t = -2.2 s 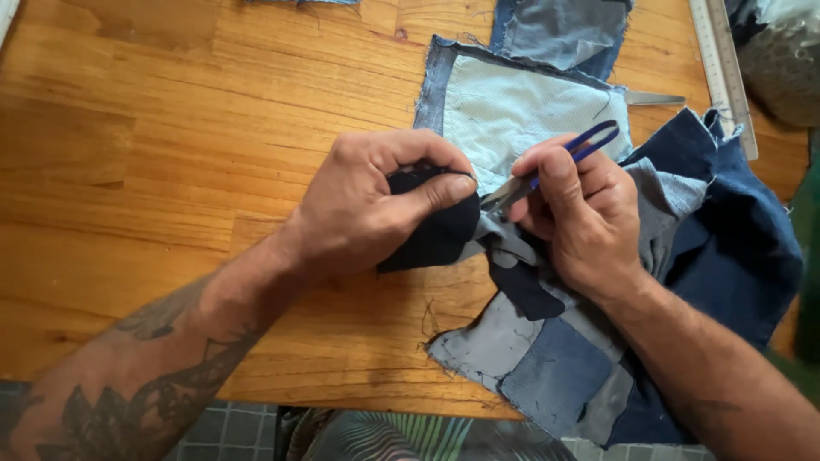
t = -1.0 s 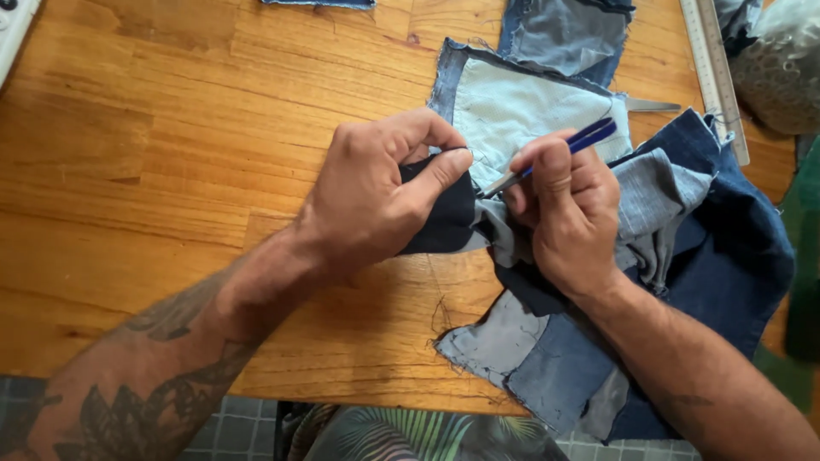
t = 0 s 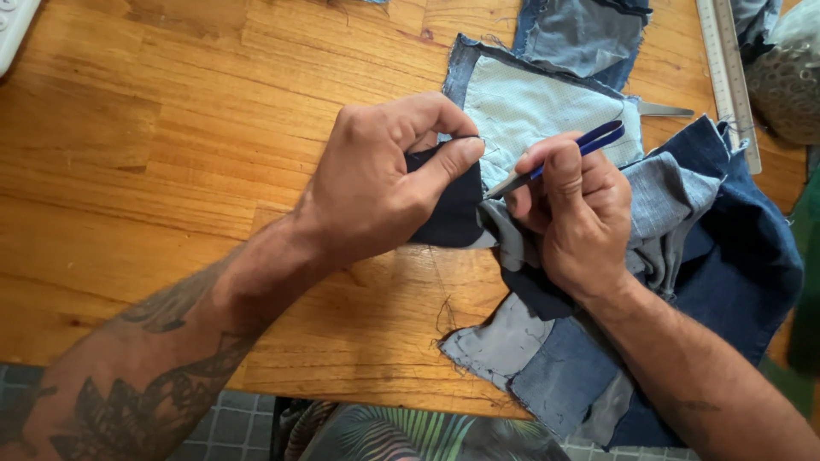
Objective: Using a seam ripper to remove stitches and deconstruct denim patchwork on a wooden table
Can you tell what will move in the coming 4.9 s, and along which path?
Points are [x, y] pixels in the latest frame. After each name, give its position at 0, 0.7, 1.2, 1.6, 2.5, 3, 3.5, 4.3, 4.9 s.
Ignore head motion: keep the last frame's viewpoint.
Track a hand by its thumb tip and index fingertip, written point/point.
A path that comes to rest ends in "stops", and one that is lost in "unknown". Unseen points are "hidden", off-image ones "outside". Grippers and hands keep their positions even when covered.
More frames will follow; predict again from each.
blue thread snips: [553, 160] [556, 160] [553, 160] [576, 148] [556, 155] stops
left hand: [480, 144]/[472, 157] [469, 125]/[460, 135] [469, 124]/[460, 136] [447, 106]/[436, 124] [456, 118]/[439, 138] [457, 116]/[440, 134] [453, 112]/[438, 129] stops
right hand: [566, 151]/[523, 170] [569, 143]/[528, 165] [563, 147]/[525, 166] [596, 132]/[545, 155] [563, 142]/[523, 163] [558, 139]/[522, 166] [563, 139]/[527, 164] [566, 141]/[529, 168] [571, 146]/[530, 165]

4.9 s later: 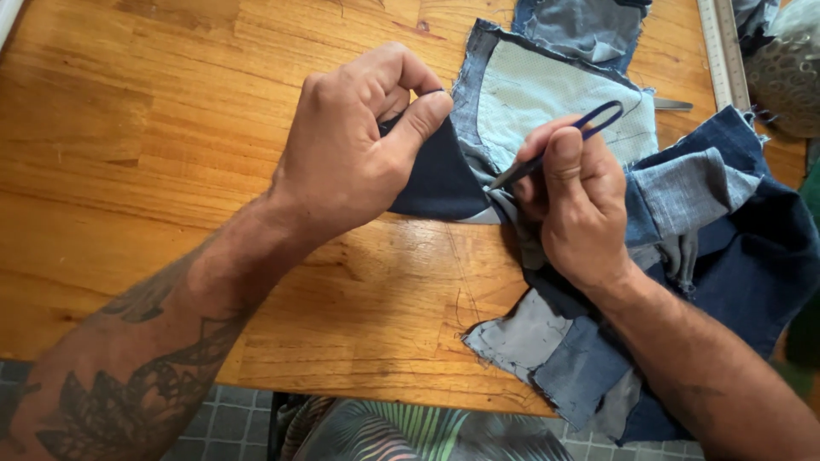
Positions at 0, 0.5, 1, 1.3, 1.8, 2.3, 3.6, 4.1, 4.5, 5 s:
blue thread snips: [555, 146] [548, 149] [549, 146] [548, 146] [555, 145] [585, 130] [550, 148] [546, 152] [539, 157] [551, 149]
denim patchwork fabric: [638, 220] [633, 222] [634, 220] [632, 219] [635, 220] [664, 223] [642, 214] [638, 212] [632, 213] [641, 211]
left hand: [447, 98]/[429, 117] [446, 101]/[430, 115] [447, 100]/[430, 114] [449, 100]/[432, 115] [447, 99]/[428, 115] [448, 104]/[435, 120] [437, 90]/[418, 102] [434, 88]/[415, 101] [434, 87]/[415, 98] [431, 79]/[411, 96]
right hand: [566, 136]/[526, 157] [557, 144]/[519, 159] [558, 141]/[520, 156] [553, 140]/[516, 158] [564, 134]/[525, 154] [593, 114]/[553, 139] [554, 141]/[519, 157] [549, 150]/[513, 161] [540, 157]/[507, 165] [555, 148]/[524, 160]

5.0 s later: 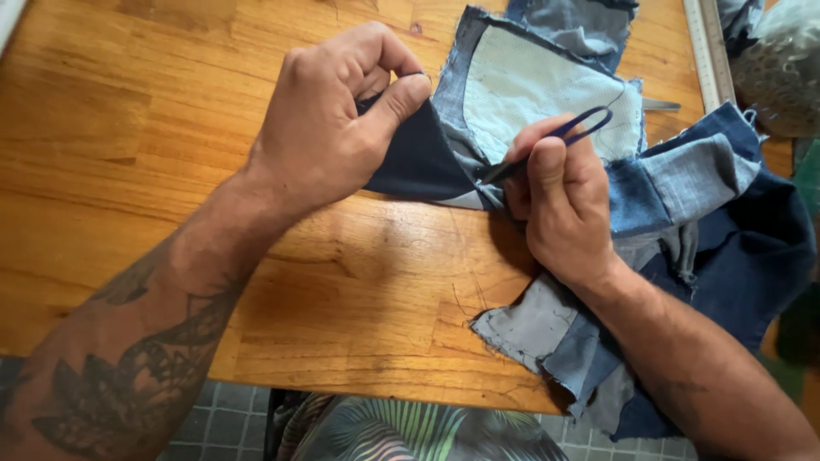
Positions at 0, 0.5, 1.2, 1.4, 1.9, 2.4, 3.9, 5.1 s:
blue thread snips: [543, 147] [536, 150] [588, 148] [577, 185] [548, 188] [564, 170] [561, 185] [566, 178]
denim patchwork fabric: [630, 206] [628, 205] [678, 214] [678, 223] [652, 229] [657, 201] [647, 204] [654, 202]
left hand: [426, 80]/[407, 96] [424, 77]/[408, 90] [461, 256]/[442, 257] [458, 335]/[406, 296] [483, 257]/[454, 258] [488, 214]/[470, 217] [477, 207]/[459, 213] [459, 196]/[444, 208]
right hand: [547, 145]/[518, 158] [538, 147]/[509, 161] [604, 133]/[555, 153] [578, 185]/[536, 192] [562, 182]/[517, 188] [570, 176]/[529, 182] [557, 197]/[525, 191] [566, 184]/[536, 184]

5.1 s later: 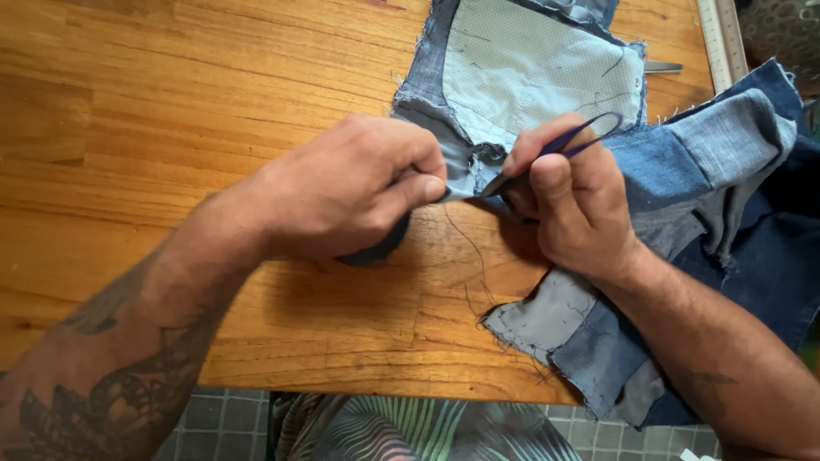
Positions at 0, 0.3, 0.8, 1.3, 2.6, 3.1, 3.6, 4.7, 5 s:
blue thread snips: [551, 156] [559, 140] [531, 156] [537, 173] [541, 182] [542, 167] [516, 196] [553, 235] [591, 185]
denim patchwork fabric: [651, 179] [660, 175] [644, 180] [641, 176] [623, 180] [630, 178] [658, 183] [699, 184] [705, 184]
left hand: [438, 181]/[424, 195] [422, 189]/[412, 195] [428, 203]/[410, 208] [430, 196]/[407, 204] [416, 194]/[405, 202] [406, 189]/[391, 194] [422, 198]/[423, 199] [502, 224]/[471, 206] [473, 196]/[466, 190]
right hand: [550, 164]/[520, 164] [577, 135]/[529, 146] [549, 155]/[503, 157] [524, 192]/[507, 180] [511, 199]/[497, 183] [537, 178]/[516, 166] [475, 214]/[504, 185] [513, 237]/[553, 235] [526, 195]/[595, 181]

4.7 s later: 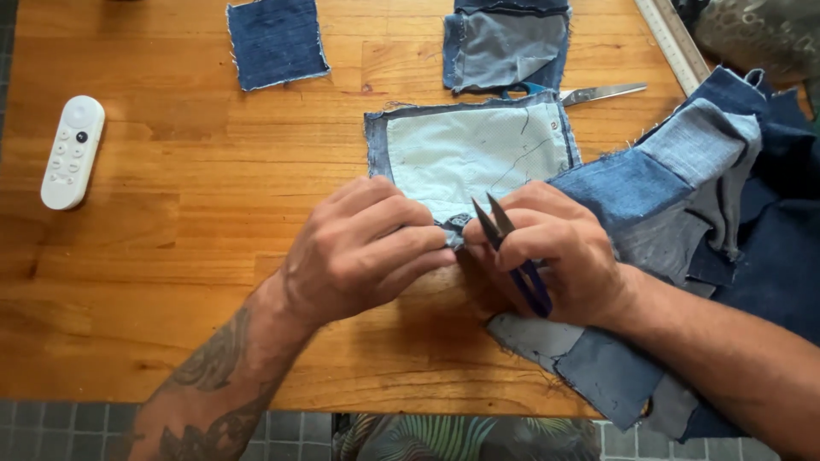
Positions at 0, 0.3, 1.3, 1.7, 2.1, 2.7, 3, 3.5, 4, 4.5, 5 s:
blue thread snips: [512, 256] [537, 211] [490, 148] [482, 159] [469, 169] stops
denim patchwork fabric: [618, 199] [632, 197] [600, 202] [587, 211] [563, 215] [550, 217] [546, 217] [543, 218] [545, 221] stops
left hand: [459, 253]/[438, 242] [445, 233]/[441, 228] [429, 198]/[423, 206] [418, 192]/[411, 208] [419, 189]/[407, 211] [408, 185]/[393, 208] [407, 185]/[391, 208] [405, 188]/[387, 209] [402, 185]/[391, 205] stops
right hand: [481, 262]/[512, 257] [489, 226]/[536, 208] [495, 146]/[454, 159] [474, 168]/[449, 174] [453, 180]/[441, 184] [454, 178]/[441, 182] [447, 179]/[437, 186] [448, 178]/[437, 188] [453, 175]/[441, 188] stops

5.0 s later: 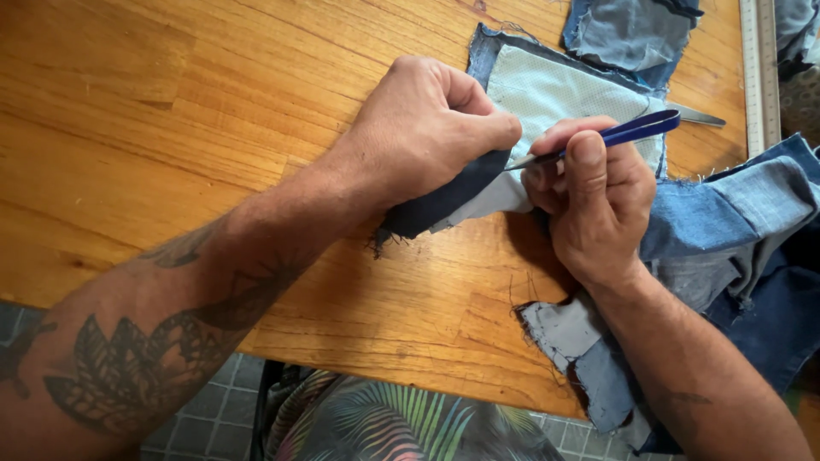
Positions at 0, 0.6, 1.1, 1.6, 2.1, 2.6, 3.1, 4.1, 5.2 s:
blue thread snips: [594, 141] [710, 102] [598, 112] [582, 121] [587, 121] [580, 125] [580, 121] [587, 119] [567, 114]
denim patchwork fabric: [684, 224] [737, 232] [708, 214] [713, 210] [709, 211] [706, 213] stops
left hand: [512, 133]/[493, 149] [520, 122]/[499, 142] [501, 112]/[483, 125] [509, 111]/[491, 121] [509, 108]/[491, 119] [509, 109]/[491, 123] [508, 104]/[490, 117] [505, 97]/[483, 112] [491, 88]/[467, 101]
right hand: [590, 137]/[541, 149] [716, 84]/[641, 103] [588, 107]/[546, 134] [568, 118]/[530, 141] [585, 115]/[536, 125] [571, 115]/[528, 143] [578, 109]/[522, 140] [607, 106]/[542, 117] [554, 106]/[515, 135]

